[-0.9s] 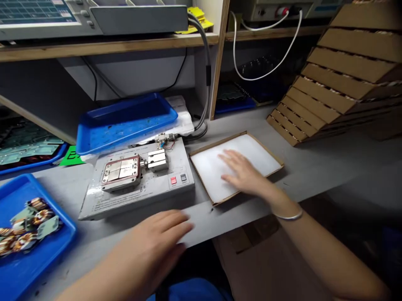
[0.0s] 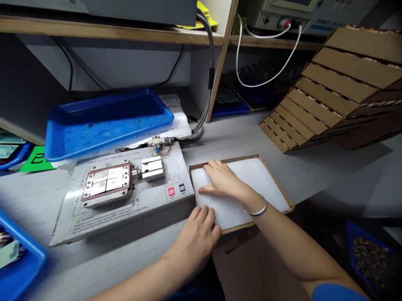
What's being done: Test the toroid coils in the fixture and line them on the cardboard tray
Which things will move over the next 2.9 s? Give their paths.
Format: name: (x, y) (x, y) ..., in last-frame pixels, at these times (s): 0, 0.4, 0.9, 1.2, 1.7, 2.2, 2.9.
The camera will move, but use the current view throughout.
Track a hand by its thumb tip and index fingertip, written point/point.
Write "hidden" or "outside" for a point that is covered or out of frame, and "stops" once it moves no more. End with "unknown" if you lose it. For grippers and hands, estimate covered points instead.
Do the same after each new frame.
left hand: (214, 235)/(213, 231) (214, 233)/(213, 232) (216, 233)/(212, 235) (216, 235)/(212, 234) (228, 241)/(218, 212) (225, 239)/(222, 202) (239, 229)/(221, 210)
right hand: (200, 190)/(204, 174) (197, 193)/(205, 175) (200, 186)/(205, 171) (205, 175)/(205, 167) (208, 180)/(200, 171) (202, 179)/(193, 172) (234, 183)/(237, 167)

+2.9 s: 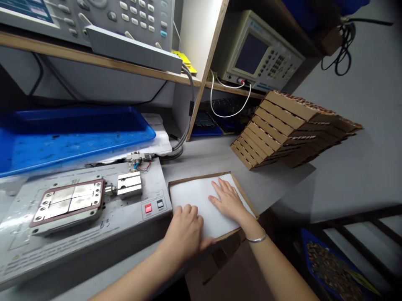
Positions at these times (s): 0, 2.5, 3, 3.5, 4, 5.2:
copper toroid coil on green base: hidden (82, 197) (74, 195) (74, 198) (126, 173) (176, 189)
right hand: (211, 198)/(213, 182) (80, 203)/(46, 195) (63, 203)/(43, 193) (66, 204)/(49, 198) (123, 184)/(113, 165) (180, 192)/(172, 184)

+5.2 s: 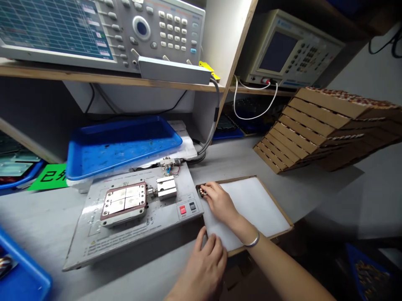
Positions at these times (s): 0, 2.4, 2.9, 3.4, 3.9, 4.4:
copper toroid coil on green base: hidden (122, 199) (119, 198) (216, 188) (214, 190) (212, 191)
right hand: (208, 195)/(200, 187) (118, 206)/(107, 197) (117, 206)/(111, 193) (216, 192)/(212, 184) (216, 194)/(210, 186) (213, 194)/(207, 186)

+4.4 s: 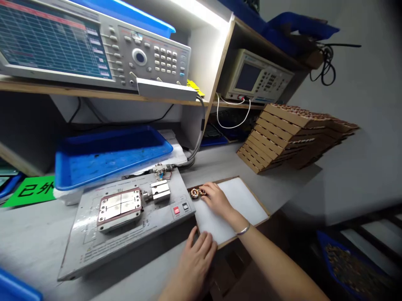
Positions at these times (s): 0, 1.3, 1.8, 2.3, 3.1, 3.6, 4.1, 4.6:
copper toroid coil on green base: hidden (92, 216) (116, 206) (118, 204) (214, 190) stops
right hand: (204, 195)/(198, 188) (92, 218)/(78, 211) (117, 209)/(102, 203) (120, 207)/(110, 198) (216, 193)/(210, 186) (209, 189)/(205, 181) outside outside

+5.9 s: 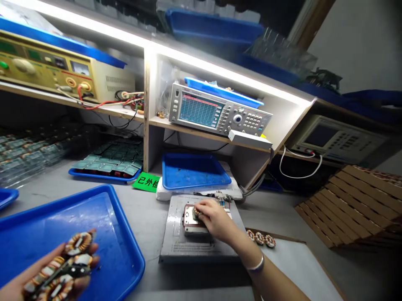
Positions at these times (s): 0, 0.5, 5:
copper toroid coil on green base: (199, 214) (204, 210) (278, 240)
copper toroid coil on green base: hidden (174, 258) (290, 242)
handful of copper toroid coils: (102, 275) (165, 292) outside
right hand: (200, 214)/(192, 208) (209, 214)/(204, 207) (294, 246)/(285, 235)

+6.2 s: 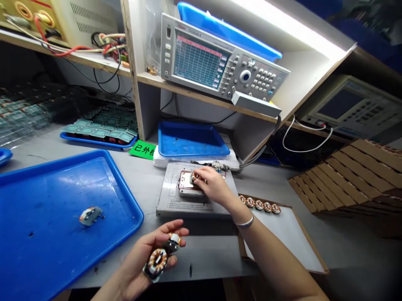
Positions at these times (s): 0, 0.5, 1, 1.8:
copper toroid coil on green base: (196, 178) (194, 178) (210, 175) (288, 210)
handful of copper toroid coils: (161, 256) (170, 248) (177, 240) (194, 241)
right hand: (196, 179)/(191, 173) (195, 182)/(189, 173) (207, 180)/(207, 166) (287, 212)/(282, 204)

